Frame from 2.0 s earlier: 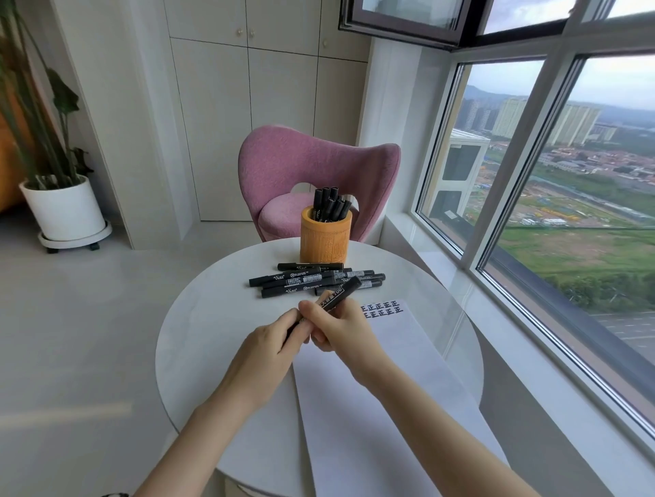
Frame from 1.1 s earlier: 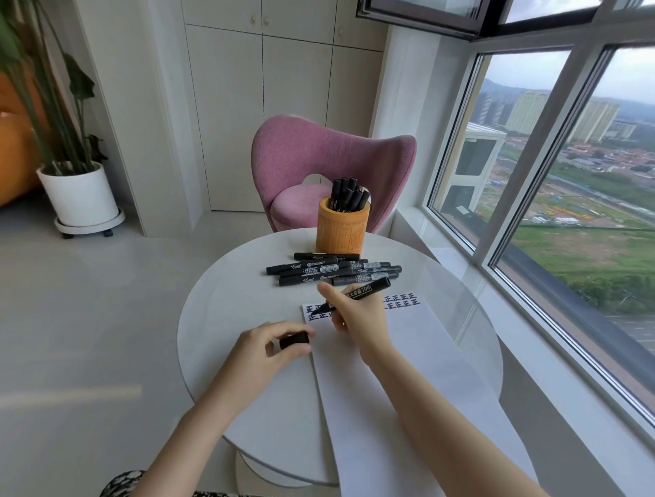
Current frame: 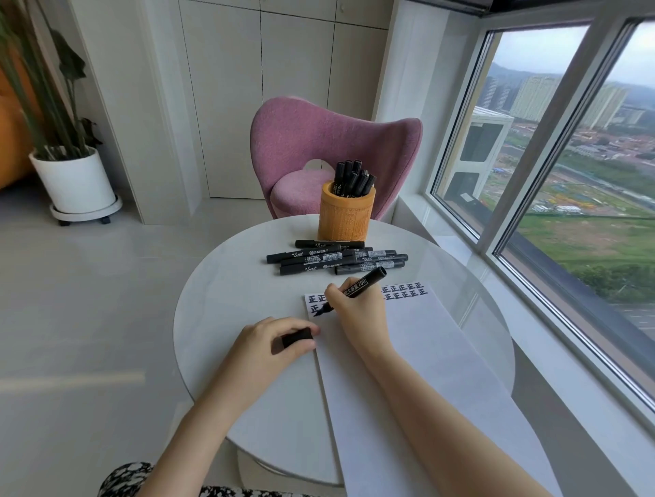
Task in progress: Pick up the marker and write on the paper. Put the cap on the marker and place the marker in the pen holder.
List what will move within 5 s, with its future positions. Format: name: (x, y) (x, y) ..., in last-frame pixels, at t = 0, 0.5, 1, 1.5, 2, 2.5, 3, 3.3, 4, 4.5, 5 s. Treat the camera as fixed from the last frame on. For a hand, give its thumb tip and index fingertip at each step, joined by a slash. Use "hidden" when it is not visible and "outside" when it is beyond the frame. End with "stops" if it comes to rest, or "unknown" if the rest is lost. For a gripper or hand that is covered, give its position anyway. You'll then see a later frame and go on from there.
black marker cap: (297, 336) (297, 336) (297, 337) (297, 336) (297, 336) (297, 336) (297, 336) (297, 336) (296, 336) (289, 321) (306, 321)
left hand: (314, 343)/(320, 327) (314, 342)/(320, 329) (315, 343)/(321, 329) (317, 343)/(321, 330) (314, 343)/(320, 330) (313, 343)/(319, 330) (313, 344)/(321, 331) (315, 343)/(322, 333) (313, 344)/(322, 331) (312, 326)/(298, 311) (324, 329)/(309, 319)
right hand: (332, 290)/(339, 301) (336, 291)/(339, 303) (333, 294)/(340, 303) (334, 293)/(341, 301) (334, 291)/(341, 307) (331, 294)/(341, 310) (331, 294)/(341, 310) (333, 296)/(340, 305) (341, 285)/(345, 297) (334, 275)/(367, 291) (324, 296)/(348, 307)

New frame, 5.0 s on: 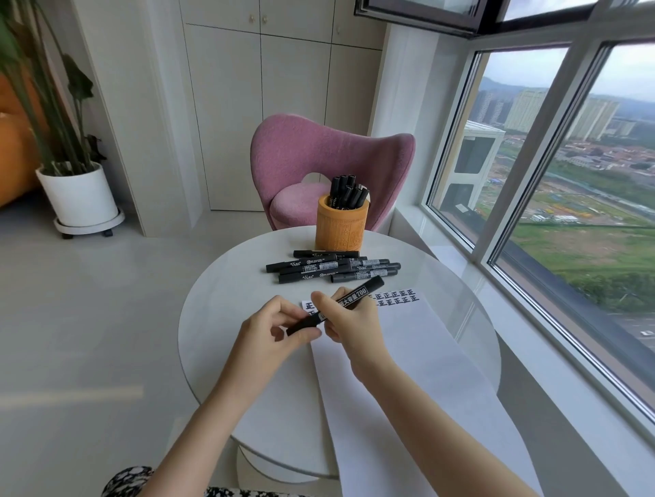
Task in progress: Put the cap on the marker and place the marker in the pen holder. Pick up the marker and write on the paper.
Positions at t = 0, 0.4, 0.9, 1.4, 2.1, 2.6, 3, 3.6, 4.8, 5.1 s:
black marker: (341, 302) (345, 299) (322, 287) (355, 228) (355, 191) hidden hidden hidden hidden hidden
black marker: (314, 274) (314, 274) (314, 274) (314, 274) (314, 274) (317, 273) (317, 274) (316, 275) (336, 296) (359, 284)
black marker: (363, 275) (363, 275) (363, 275) (363, 275) (363, 275) (363, 275) (366, 272) (374, 282) (364, 272) (364, 272)
black marker cap: (302, 325) (303, 319) (292, 297) hidden hidden hidden hidden hidden hidden (278, 317)
left hand: (319, 333)/(304, 323) (321, 324)/(310, 320) (309, 287)/(309, 302) (319, 283)/(322, 293) (321, 282)/(324, 289) (329, 279)/(337, 271) (304, 282)/(307, 268) (302, 280)/(302, 273) (326, 297)/(324, 300) (295, 315)/(302, 311)
right hand: (319, 302)/(341, 312) (316, 295)/(346, 310) (325, 295)/(324, 278) (353, 223)/(364, 203) (354, 189)/(357, 175) (360, 209)/(355, 188) (356, 271)/(347, 270) (357, 278)/(345, 280) (320, 279)/(339, 290) (342, 266)/(333, 282)

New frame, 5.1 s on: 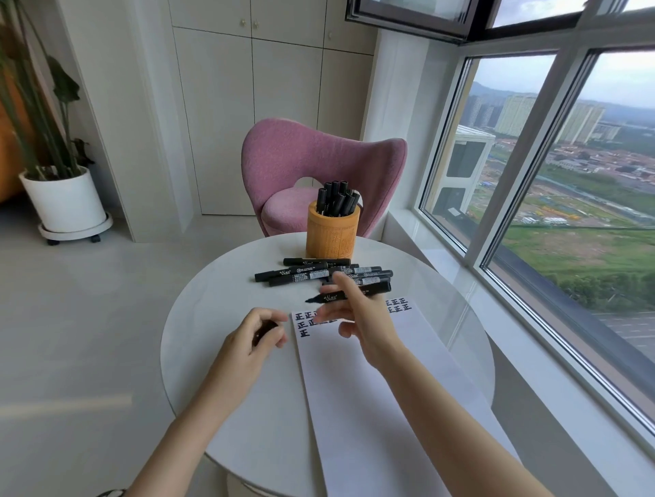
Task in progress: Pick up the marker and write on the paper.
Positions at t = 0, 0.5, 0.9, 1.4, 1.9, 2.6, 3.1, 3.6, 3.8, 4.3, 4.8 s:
black marker: (350, 293) (351, 304) stops
black marker cap: (265, 330) (288, 354) stops
left hand: (284, 327)/(290, 323) (308, 364)/(309, 351) stops
right hand: (332, 276)/(322, 292) (325, 297)/(337, 314) (327, 304)/(333, 316) (323, 304)/(334, 320) (327, 304)/(337, 316) (325, 308)/(336, 318) stops

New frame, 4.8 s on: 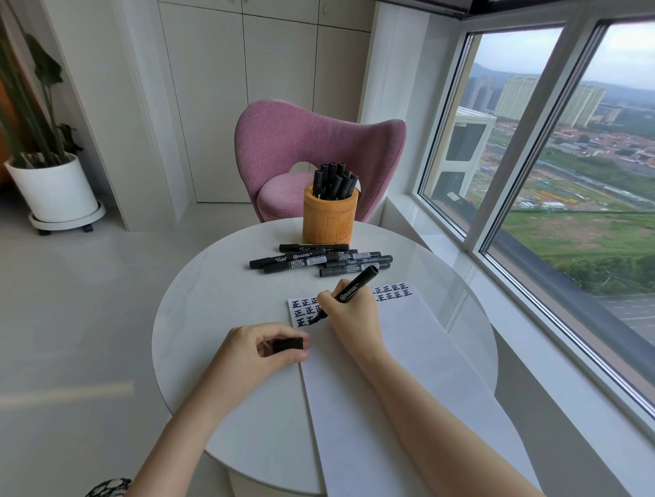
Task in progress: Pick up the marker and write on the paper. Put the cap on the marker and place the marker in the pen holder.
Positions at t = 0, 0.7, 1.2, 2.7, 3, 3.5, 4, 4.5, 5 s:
black marker: (346, 293) (359, 287) (354, 288) (344, 228) (351, 166) (342, 180) hidden hidden hidden
black marker: (353, 268) (353, 268) (353, 268) (353, 268) (353, 268) (353, 268) (353, 268) (365, 259) (362, 268)
black marker cap: (288, 344) (285, 337) (279, 318) hidden hidden hidden hidden hidden hidden
left hand: (309, 355)/(311, 337) (309, 344)/(312, 327) (298, 325)/(284, 313) (300, 253)/(312, 275) (314, 275)/(316, 285) (307, 276)/(314, 279) (322, 275)/(327, 263) (335, 269)/(333, 263) (339, 286)/(339, 273)
right hand: (324, 296)/(335, 305) (326, 273)/(340, 291) (325, 273)/(346, 294) (337, 228)/(342, 223) (354, 165)/(372, 137) (342, 177)/(339, 160) (352, 226)/(341, 227) (357, 275)/(346, 280) (348, 258)/(364, 282)

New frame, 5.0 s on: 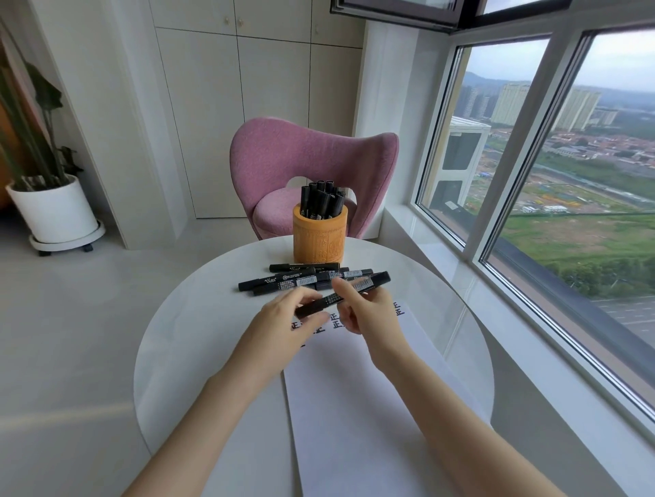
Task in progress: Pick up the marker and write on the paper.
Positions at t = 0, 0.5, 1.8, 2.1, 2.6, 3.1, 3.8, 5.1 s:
black marker: (346, 293) (339, 290) (344, 311) (342, 312) stops
black marker cap: (309, 308) hidden (291, 371) stops
left hand: (326, 310)/(326, 296) (317, 302)/(307, 332) (303, 383)/(308, 366) stops
right hand: (335, 281)/(351, 305) (318, 285)/(323, 312) (323, 310)/(337, 324) (319, 312)/(331, 327) (314, 311)/(329, 328) (322, 311)/(336, 326) (321, 315)/(332, 327) (318, 316)/(333, 329)

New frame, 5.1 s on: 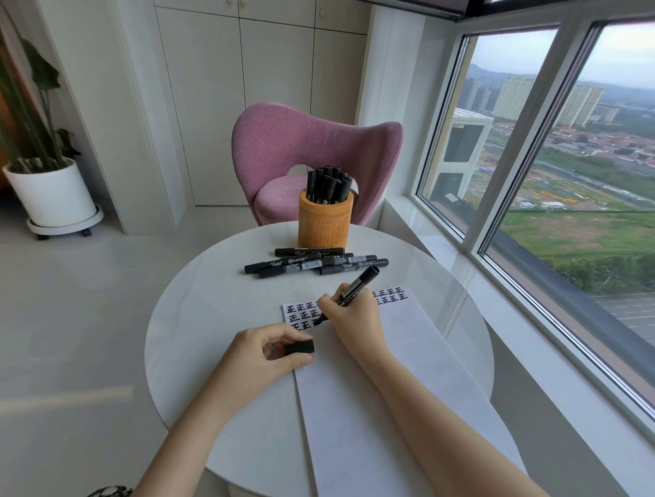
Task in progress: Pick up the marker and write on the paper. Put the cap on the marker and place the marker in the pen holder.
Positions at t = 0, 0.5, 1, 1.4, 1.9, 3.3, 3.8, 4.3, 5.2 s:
black marker: (348, 294) (347, 294) (351, 292) (362, 288) (360, 292) (322, 291) (342, 199) (331, 175) (332, 182)
black marker cap: (299, 347) (299, 347) (299, 347) (298, 344) (291, 322) (290, 293) hidden hidden hidden
left hand: (310, 359)/(313, 343) (310, 359)/(313, 343) (310, 359)/(313, 343) (312, 356)/(313, 341) (305, 331)/(294, 321) (305, 283)/(304, 299) (286, 284)/(287, 294) (274, 282)/(279, 290) (259, 271)/(264, 253)
right hand: (324, 298)/(339, 310) (323, 298)/(339, 311) (328, 299)/(345, 307) (326, 273)/(344, 295) (333, 281)/(363, 299) (307, 297)/(312, 287) (343, 193)/(360, 172) (333, 178)/(336, 156) (333, 203)/(328, 178)

